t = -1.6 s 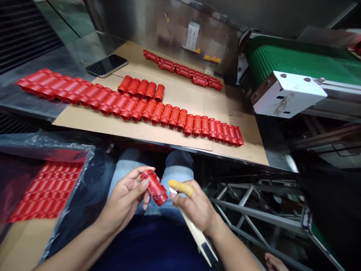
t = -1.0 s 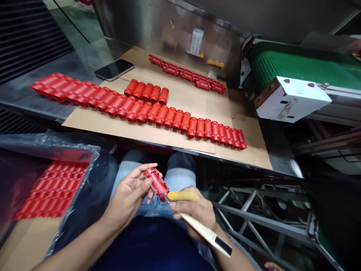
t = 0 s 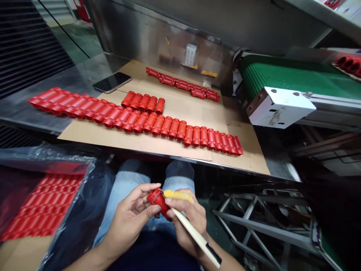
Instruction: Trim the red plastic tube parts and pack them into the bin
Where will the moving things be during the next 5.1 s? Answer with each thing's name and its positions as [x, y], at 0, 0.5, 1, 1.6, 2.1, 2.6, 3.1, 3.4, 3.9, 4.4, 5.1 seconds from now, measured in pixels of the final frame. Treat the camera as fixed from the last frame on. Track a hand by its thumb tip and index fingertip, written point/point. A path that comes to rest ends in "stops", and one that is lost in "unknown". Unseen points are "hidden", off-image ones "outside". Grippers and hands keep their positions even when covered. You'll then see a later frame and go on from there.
cream utility knife: [195, 234] [201, 240] [196, 237] [204, 201] [209, 211] [194, 200] [197, 217] [196, 200] [200, 195] [210, 193] [242, 190]
red plastic tube part: [160, 202] [159, 201] [158, 202] [158, 204] [152, 204] [157, 210] [153, 210] [151, 209] [147, 134] [158, 120] [167, 107]
left hand: [161, 203]/[159, 187] [161, 204]/[158, 187] [162, 206]/[158, 189] [150, 194]/[154, 181] [146, 189]/[155, 179] [154, 210]/[157, 189] [149, 192]/[161, 180] [148, 187]/[161, 176] [158, 124]/[152, 115] [188, 97]/[185, 91] [193, 145]/[195, 145]
right hand: [171, 211]/[166, 203] [175, 215]/[170, 206] [169, 214]/[165, 205] [193, 203]/[186, 198] [193, 234]/[189, 235] [161, 198]/[158, 197] [163, 214]/[165, 220] [184, 188]/[179, 193] [183, 187]/[180, 194] [191, 185]/[190, 188] [212, 174]/[207, 170]

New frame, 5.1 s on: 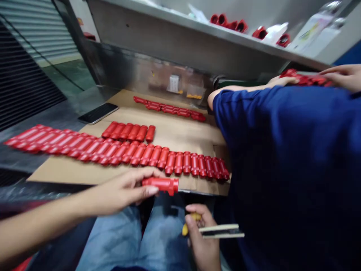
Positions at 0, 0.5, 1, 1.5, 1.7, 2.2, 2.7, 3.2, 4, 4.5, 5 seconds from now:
cream utility knife: [219, 231] [166, 246] outside outside outside outside outside outside outside outside [166, 240]
red plastic tube part: [161, 184] [120, 246] [112, 250] [110, 249] [110, 248] [110, 248] [113, 249] [108, 254] [108, 256] [108, 256] outside
left hand: [161, 182]/[167, 179] [105, 243]/[104, 255] [115, 239]/[115, 220] [107, 241]/[114, 223] [107, 240]/[114, 224] [108, 240]/[115, 223] [111, 240]/[118, 226] [114, 261]/[109, 258] [113, 262]/[109, 258] [114, 263]/[110, 259] [109, 252]/[127, 235]
right hand: [186, 212]/[183, 205] [133, 245]/[140, 252] outside outside outside outside outside outside/[108, 265] outside/[109, 269] outside/[111, 265] [135, 244]/[135, 241]

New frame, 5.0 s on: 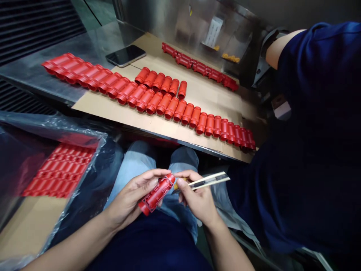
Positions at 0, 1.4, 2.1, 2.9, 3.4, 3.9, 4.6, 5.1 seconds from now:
cream utility knife: [206, 181] [198, 180] [195, 221] [197, 224] [197, 226] [197, 181] [200, 216] [200, 216]
red plastic tube part: [157, 193] [154, 180] [149, 179] [148, 179] [155, 179] stops
left hand: [158, 179]/[168, 172] [148, 186]/[163, 172] [159, 184]/[156, 176] [155, 181]/[154, 176] [159, 177]/[157, 161] [162, 186]/[158, 161] [153, 178]/[153, 160] [153, 179]/[153, 161]
right hand: [180, 178]/[176, 177] [170, 181]/[172, 188] [168, 203]/[167, 190] [173, 203]/[171, 193] [174, 203]/[166, 196] [183, 176]/[179, 175] [174, 201]/[172, 191] [174, 203]/[174, 192]

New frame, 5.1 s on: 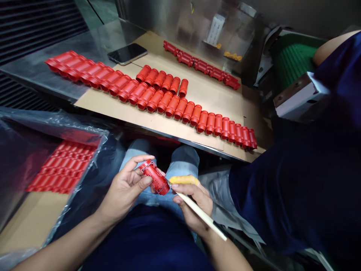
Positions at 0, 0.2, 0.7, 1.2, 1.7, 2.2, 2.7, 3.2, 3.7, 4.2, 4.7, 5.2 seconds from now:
cream utility knife: [199, 212] [198, 211] [198, 215] [197, 217] [180, 201] [175, 215] [204, 204] [189, 212] [190, 212] [197, 213] [195, 212] [184, 225]
red plastic tube part: [155, 177] [155, 177] [154, 178] [153, 178] [159, 184] [154, 185] [159, 184] [158, 181] [158, 183] [161, 185] [161, 186] [158, 183]
left hand: [152, 175]/[153, 158] [153, 175]/[152, 158] [153, 175]/[153, 159] [152, 177]/[151, 160] [150, 180]/[157, 167] [153, 176]/[159, 176] [157, 176]/[160, 164] [160, 182]/[158, 169] [161, 184]/[159, 170] [161, 181]/[158, 168] [162, 184]/[160, 170] [161, 185]/[155, 171]
right hand: [173, 199]/[173, 189] [173, 199]/[172, 189] [173, 201]/[170, 191] [172, 203]/[169, 193] [167, 201]/[165, 187] [167, 203]/[163, 195] [181, 186]/[179, 179] [168, 192]/[164, 183] [170, 191]/[166, 183] [174, 192]/[172, 184] [172, 192]/[170, 183] [170, 197]/[166, 187]

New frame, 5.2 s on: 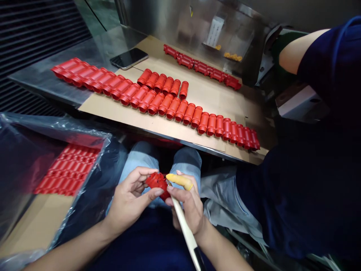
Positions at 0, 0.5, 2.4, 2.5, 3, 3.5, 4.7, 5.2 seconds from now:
cream utility knife: [186, 228] [212, 197] [226, 175] [232, 173] [212, 187] [207, 203] [203, 224] [204, 223]
red plastic tube part: [159, 185] [159, 183] [190, 92] stops
red plastic tube part: hidden hidden [186, 88] [187, 144] [173, 183] [176, 176] [164, 175] [164, 177]
left hand: [162, 187]/[156, 174] [154, 175]/[158, 163] [186, 96]/[189, 89] [183, 147]/[191, 141] [173, 191]/[177, 184] [168, 175]/[166, 166] [165, 169]/[164, 162] [165, 170]/[166, 164]
right hand: [171, 200]/[166, 190] [198, 196]/[191, 188] [207, 158]/[201, 159] [208, 158]/[204, 157] [187, 181]/[190, 178] [187, 185]/[186, 191] [177, 207]/[172, 196] [177, 208]/[173, 198]

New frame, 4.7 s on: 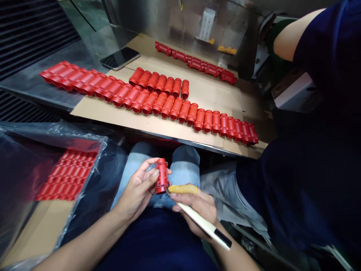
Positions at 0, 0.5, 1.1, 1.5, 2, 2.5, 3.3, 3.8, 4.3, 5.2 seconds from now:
cream utility knife: [202, 223] [203, 222] [218, 208] [196, 230] [195, 230] [195, 242] [200, 230] [202, 228] [204, 221] [201, 192]
red plastic tube part: [162, 175] [162, 178] [161, 179] [160, 186] [159, 186] [161, 186] [156, 178] [156, 178] [154, 177] [162, 175]
left hand: [162, 169]/[162, 162] [162, 170]/[163, 163] [163, 170]/[165, 164] [164, 173]/[174, 172] [163, 172]/[173, 172] [165, 175]/[174, 172] [157, 178]/[150, 172] [159, 180]/[152, 173] [155, 178]/[149, 172] [164, 176]/[158, 166]
right hand: [175, 206]/[169, 196] [175, 207]/[170, 199] [194, 187]/[192, 180] [164, 215]/[157, 211] [164, 217]/[157, 211] [163, 216]/[155, 215] [177, 201]/[172, 193] [179, 202]/[174, 192] [179, 197]/[177, 191] [188, 201]/[181, 198]

